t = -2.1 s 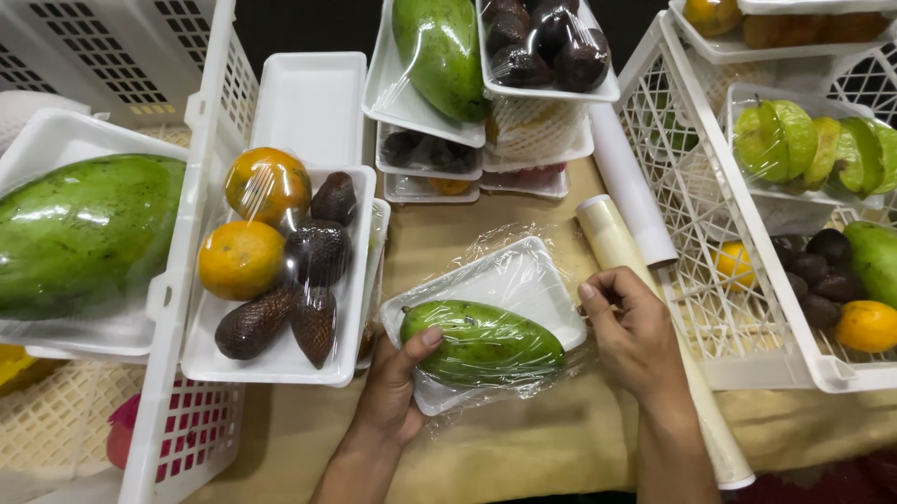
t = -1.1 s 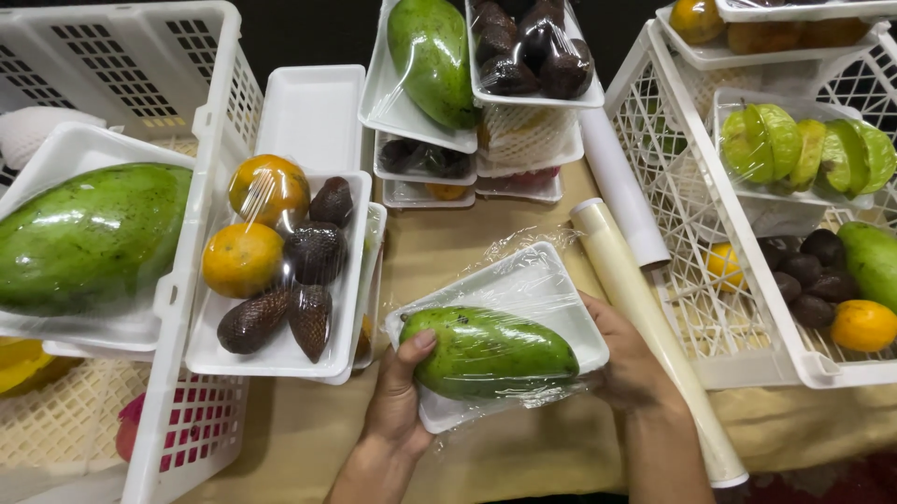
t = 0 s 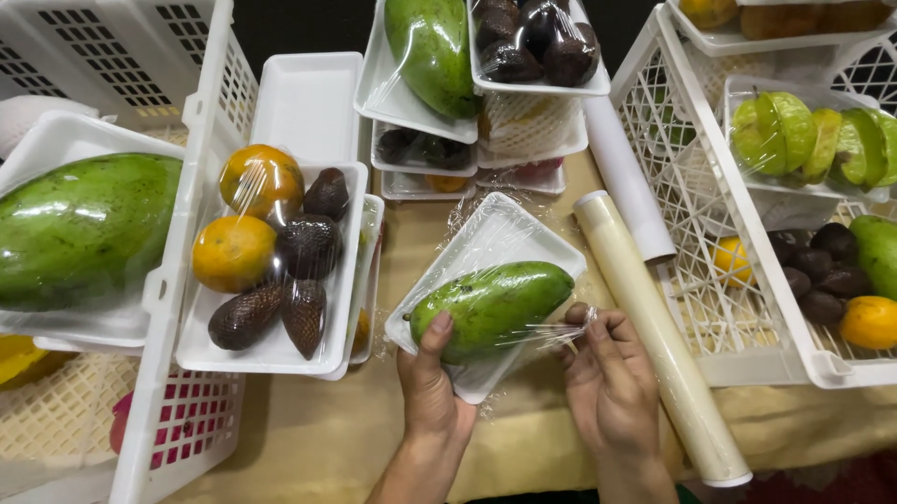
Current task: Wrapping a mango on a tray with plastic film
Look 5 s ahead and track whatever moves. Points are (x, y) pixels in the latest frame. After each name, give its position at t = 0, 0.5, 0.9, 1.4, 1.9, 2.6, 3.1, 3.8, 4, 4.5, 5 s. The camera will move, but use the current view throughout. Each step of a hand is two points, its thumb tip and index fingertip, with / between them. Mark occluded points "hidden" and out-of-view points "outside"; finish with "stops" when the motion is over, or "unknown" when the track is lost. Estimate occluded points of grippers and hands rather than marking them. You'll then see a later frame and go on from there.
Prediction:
white foam tray with green mango in plastic film: (486, 300) (489, 297) (488, 288) (483, 278) (484, 274) (475, 272) (480, 268) (508, 278) (512, 281) (498, 300) (518, 321)
left hand: (446, 316)/(436, 282) (453, 311)/(444, 274) (452, 297)/(439, 263) (442, 287)/(435, 261) (449, 286)/(436, 259) (423, 278)/(434, 257) (430, 283)/(437, 255) (454, 286)/(463, 268) (463, 294)/(468, 270) (419, 304)/(458, 278) (437, 322)/(483, 295)
right hand: (603, 326)/(599, 323) (537, 347)/(543, 334) (556, 355)/(574, 334) (548, 355)/(580, 344) (558, 353)/(538, 325) (584, 329)/(580, 334) (565, 342)/(556, 317) (530, 330)/(524, 316) (526, 326)/(532, 296) (655, 286)/(611, 262) (623, 260)/(608, 257)

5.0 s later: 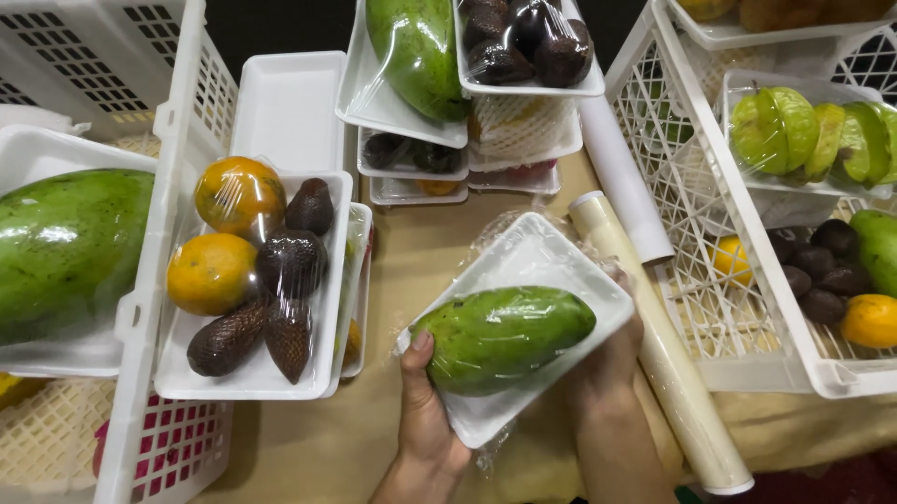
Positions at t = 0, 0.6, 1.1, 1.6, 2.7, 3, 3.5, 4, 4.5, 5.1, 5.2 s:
white foam tray with green mango in plastic film: (512, 330) (498, 331) (526, 354) (515, 369) (483, 336) (471, 334) (476, 341) (509, 354) (498, 341) (471, 306) (470, 301)
left hand: (428, 337)/(475, 304) (418, 334)/(465, 305) (447, 359)/(482, 321) (443, 346)/(464, 325) (457, 325)/(459, 285) (451, 334)/(451, 285) (449, 335)/(462, 293) (465, 352)/(503, 313) (461, 342)/(489, 299) (439, 298)/(444, 262) (438, 293)/(445, 261)
right hand: (618, 265)/(603, 261) (662, 302)/(626, 291) (612, 285)/(610, 284) (641, 294)/(590, 263) (579, 327)/(556, 324) (582, 313)/(581, 320) (604, 319)/(611, 328) (531, 379)/(517, 334) (555, 414)/(556, 377) (586, 376)/(581, 395) (588, 374)/(582, 394)

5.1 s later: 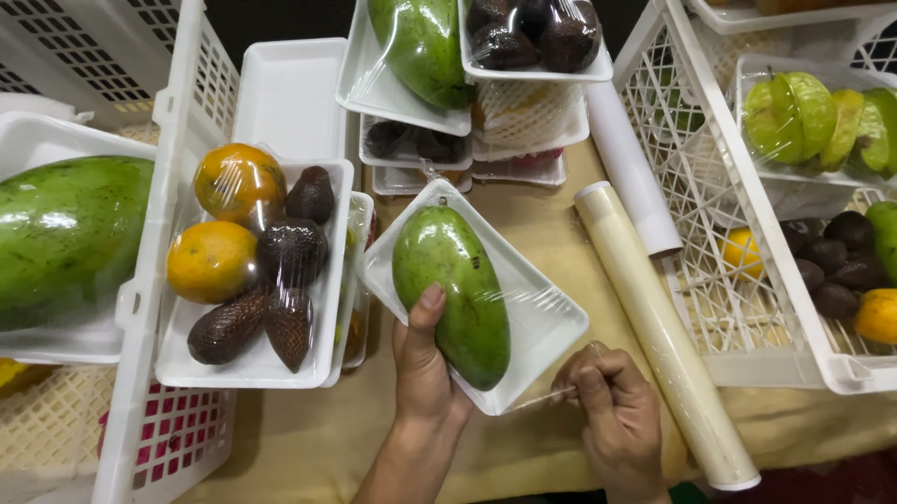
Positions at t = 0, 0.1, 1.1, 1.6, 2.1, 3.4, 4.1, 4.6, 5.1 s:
white foam tray with green mango in plastic film: (469, 297) (469, 292) (510, 313) (499, 305) (472, 287) (488, 373) (482, 371) (491, 376) (497, 381)
left hand: (436, 289)/(443, 253) (436, 284)/(444, 252) (516, 323)/(488, 281) (479, 306)/(472, 270) (441, 286)/(443, 254) (476, 386)/(496, 317) (472, 393)/(492, 317) (424, 311)/(481, 304) (435, 310)/(481, 309)
right hand: (586, 369)/(581, 388) (588, 367)/(582, 386) (629, 377)/(592, 318) (668, 338)/(561, 302) (548, 401)/(546, 402) (604, 299)/(572, 270) (561, 237)/(554, 254) (540, 237)/(541, 275) (510, 279)/(498, 274)

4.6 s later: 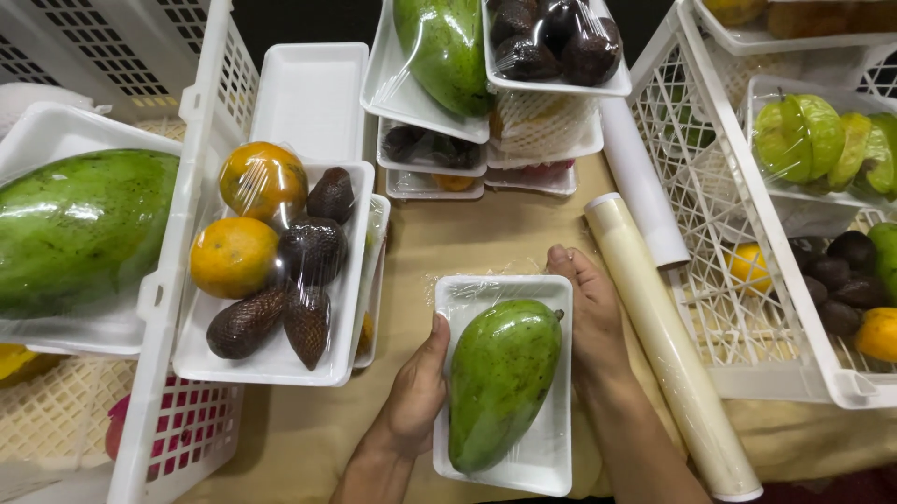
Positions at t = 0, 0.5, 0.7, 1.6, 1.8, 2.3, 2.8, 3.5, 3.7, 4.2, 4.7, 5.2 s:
white foam tray with green mango in plastic film: (503, 382) (508, 388) (507, 391) (498, 291) (479, 304) (494, 311) (501, 314) (515, 324) (502, 323) (498, 339) (495, 349) (499, 347)
left hand: (439, 315)/(493, 311) (450, 315)/(494, 316) (450, 314)/(487, 317) (427, 343)/(446, 266) (440, 322)/(435, 272) (403, 304)/(446, 277) (401, 295)/(450, 259) (412, 297)/(476, 263) (405, 305)/(461, 265) (414, 307)/(475, 279) (469, 337)/(476, 297) (473, 340)/(483, 293)
right hand: (556, 247)/(556, 285) (524, 287)/(511, 282) (595, 276)/(570, 256) (588, 339)/(556, 319) (577, 348)/(550, 328) (619, 277)/(607, 300) (626, 271)/(610, 290) (572, 302)/(578, 277) (575, 310)/(596, 273) (590, 297)/(558, 305) (580, 291)/(577, 298) (583, 282)/(585, 296)

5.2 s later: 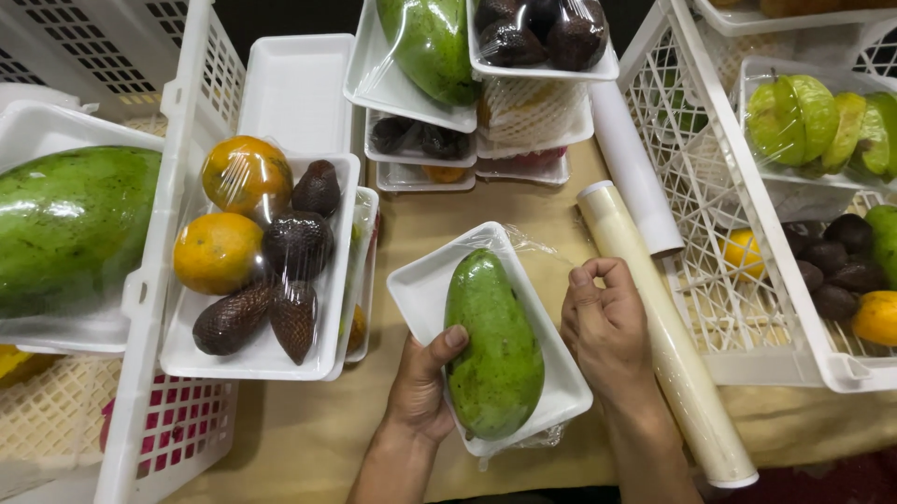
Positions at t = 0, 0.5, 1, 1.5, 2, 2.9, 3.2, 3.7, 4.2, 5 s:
white foam tray with green mango in plastic film: (491, 339) (511, 351) (513, 359) (517, 350) (469, 317) (501, 308) (490, 301) (541, 320) (542, 316) (502, 303)
left hand: (464, 332)/(475, 285) (489, 348)/(512, 295) (483, 358)/(515, 306) (476, 339)/(498, 293) (431, 307)/(428, 266) (459, 290)/(466, 262) (447, 284)/(456, 257) (489, 295)/(512, 270) (497, 307)/(496, 270) (436, 316)/(452, 271)
right hand: (574, 272)/(578, 287) (527, 328)/(515, 308) (543, 320)/(530, 306) (542, 333)/(523, 315) (595, 363)/(548, 316) (641, 335)/(620, 359) (624, 326)/(614, 352) (599, 348)/(596, 330) (610, 317)/(617, 308) (658, 340)/(602, 292)

